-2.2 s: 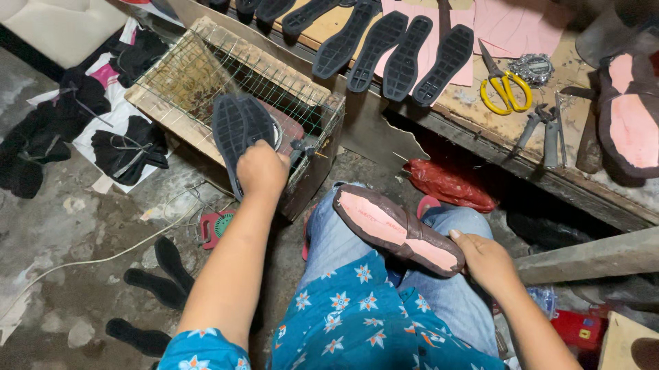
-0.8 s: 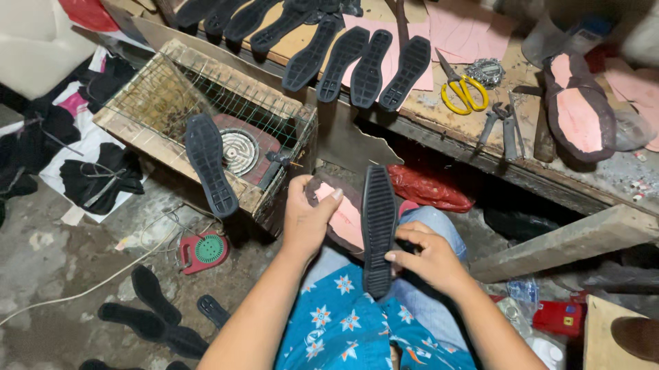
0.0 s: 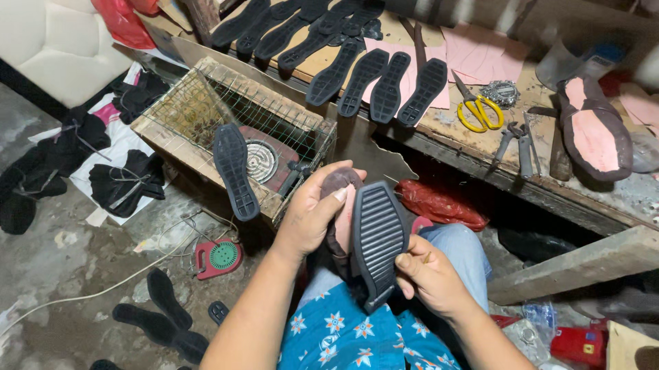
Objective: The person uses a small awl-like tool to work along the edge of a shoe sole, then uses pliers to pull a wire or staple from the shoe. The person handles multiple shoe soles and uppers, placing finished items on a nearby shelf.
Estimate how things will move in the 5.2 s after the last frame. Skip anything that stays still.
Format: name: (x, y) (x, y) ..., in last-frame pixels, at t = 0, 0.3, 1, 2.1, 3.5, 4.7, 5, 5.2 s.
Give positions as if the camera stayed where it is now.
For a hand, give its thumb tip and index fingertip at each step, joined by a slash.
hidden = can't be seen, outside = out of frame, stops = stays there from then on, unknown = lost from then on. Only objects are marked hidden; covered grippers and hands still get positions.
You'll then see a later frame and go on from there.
black ribbed rubber sole: (378, 243) (358, 238) (356, 235) (338, 200) (341, 202) (337, 203) stops
brown shoe upper with pink underside: (345, 224) (342, 220) (342, 218) (329, 211) (336, 207) stops
left hand: (340, 193)/(349, 166) (329, 192)/(356, 169) (354, 211)/(351, 171) (312, 146)/(317, 145) (352, 209)/(335, 179) (353, 231)/(333, 197) stops
right hand: (401, 256)/(386, 253) (375, 240)/(367, 241) (373, 241)/(365, 241) (355, 273)/(372, 235) (357, 274)/(371, 239) (343, 285)/(365, 238) (339, 287)/(361, 241) (338, 286)/(362, 242)

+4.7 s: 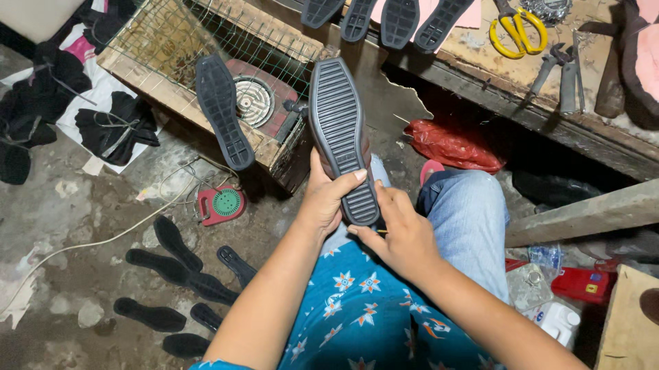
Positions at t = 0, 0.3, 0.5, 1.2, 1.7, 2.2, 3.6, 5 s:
thin yellow awl-like tool: (382, 231) (375, 236) (376, 236) (394, 221) (393, 221) hidden (412, 217) (401, 190)
left hand: (362, 173)/(339, 136) (357, 174)/(335, 138) (356, 173)/(335, 137) (361, 159)/(342, 134) (367, 159)/(341, 131) (337, 154)/(341, 127) (357, 156)/(354, 139) (359, 192)/(344, 145)
right hand: (352, 230)/(376, 180) (347, 232)/(372, 184) (347, 231)/(372, 185) (365, 220)/(375, 184) (363, 221)/(380, 183) (371, 210)/(377, 181) (387, 219)/(390, 185) (410, 200)/(404, 186)

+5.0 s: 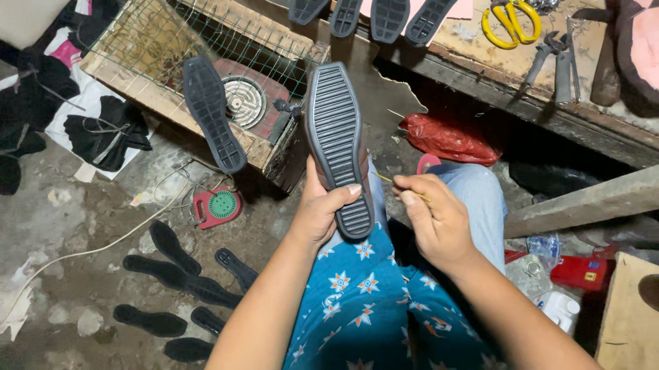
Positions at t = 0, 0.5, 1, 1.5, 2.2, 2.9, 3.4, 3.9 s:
black ribbed rubber sole: (339, 150) (338, 149) (337, 149) (336, 145) (350, 137) (352, 137) (356, 136) (359, 129)
brown shoe upper with pink underside: (339, 151) (339, 150) (339, 151) (337, 147) (342, 142) (342, 142) (341, 141) (344, 137)
thin yellow awl-like tool: (399, 186) (387, 187) (392, 196) (392, 205) (403, 209) (397, 212) (396, 210) (388, 204)
left hand: (356, 190)/(339, 143) (355, 191)/(338, 144) (353, 189)/(335, 146) (353, 180)/(335, 138) (365, 162)/(338, 133) (370, 159)/(336, 130) (374, 160)/(325, 133) (380, 163)/(328, 132)
right hand: (409, 196)/(402, 182) (390, 198)/(382, 183) (394, 201)/(387, 194) (393, 210)/(389, 203) (399, 211)/(395, 207) (397, 214)/(394, 209) (390, 214)/(390, 207) (382, 207)/(382, 199)

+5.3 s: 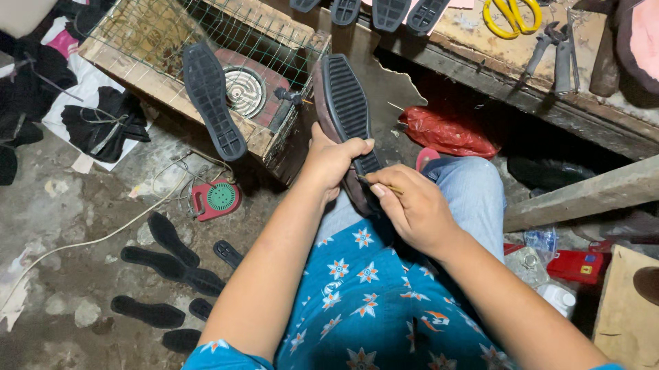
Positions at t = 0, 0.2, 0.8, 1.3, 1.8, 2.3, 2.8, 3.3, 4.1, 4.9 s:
black ribbed rubber sole: (352, 119) (353, 120) (352, 124) (356, 153) (366, 162) (370, 168) (380, 174) (379, 181) (389, 185) (388, 184)
brown shoe upper with pink underside: (339, 129) (338, 129) (339, 132) (357, 144) (364, 151) (368, 157) (377, 162) (379, 166) (389, 167) (389, 166)
thin yellow awl-like tool: (383, 185) (381, 182) (383, 197) (408, 149) (409, 174) (407, 180) (423, 168) (441, 166) (487, 160) (470, 158)
left hand: (367, 143)/(341, 125) (371, 143)/(339, 124) (367, 145)/(340, 125) (362, 184)/(361, 118) (368, 199)/(362, 125) (372, 205)/(367, 132) (378, 211)/(380, 138) (409, 154)/(402, 113) (421, 160)/(417, 130) (420, 159)/(415, 131)
right hand: (377, 190)/(373, 179) (376, 189)/(371, 175) (380, 200)/(379, 197) (397, 159)/(394, 129) (383, 179)/(399, 132) (390, 182)/(406, 138) (396, 177)/(391, 134) (393, 189)/(388, 140) (478, 163)/(470, 147) (454, 161)/(449, 147)

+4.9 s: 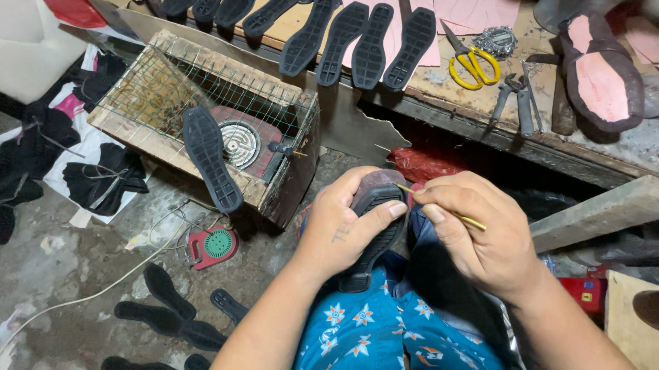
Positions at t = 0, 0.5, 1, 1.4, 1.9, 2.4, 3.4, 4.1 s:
black ribbed rubber sole: (373, 232) (368, 230) (367, 231) (356, 230) (342, 233) (331, 231) (307, 226) (304, 225)
brown shoe upper with pink underside: (372, 216) (367, 215) (366, 216) (356, 217) (344, 221) (338, 218) (317, 212) (314, 212)
thin yellow awl-like tool: (442, 207) (439, 203) (438, 205) (419, 216) (383, 222) (375, 240) (359, 264) (378, 254)
left hand: (399, 208)/(392, 182) (390, 206)/(381, 177) (391, 208)/(382, 180) (369, 203)/(362, 178) (348, 204)/(338, 181) (324, 198)/(313, 178) (283, 188)/(277, 173) (268, 182)/(271, 175)
right hand: (429, 210)/(422, 197) (429, 207)/(422, 195) (427, 209)/(422, 195) (411, 222)/(408, 205) (376, 234)/(374, 213) (367, 251)/(366, 231) (351, 275)/(346, 252) (376, 262)/(369, 249)

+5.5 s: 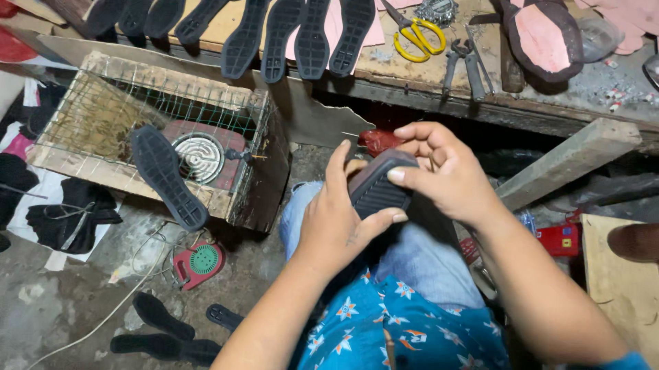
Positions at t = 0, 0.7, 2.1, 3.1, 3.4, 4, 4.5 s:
black ribbed rubber sole: (380, 194) (383, 195) (383, 220) (375, 221) (375, 219) stops
brown shoe upper with pink underside: (373, 183) (381, 211) (371, 208) (367, 209) stops
thin yellow awl-like tool: hidden hidden hidden (411, 218) (373, 226) (379, 228) (382, 224)
left hand: (400, 220)/(341, 146) (339, 231)/(347, 180) (350, 239)/(351, 198) (381, 234)/(340, 195) (369, 230)/(340, 194) stops
right hand: (399, 175)/(399, 135) (430, 183)/(429, 177) (431, 210)/(432, 180) (424, 216)/(410, 208) (376, 232)/(369, 223) (378, 233)/(373, 225) (381, 231)/(376, 222)

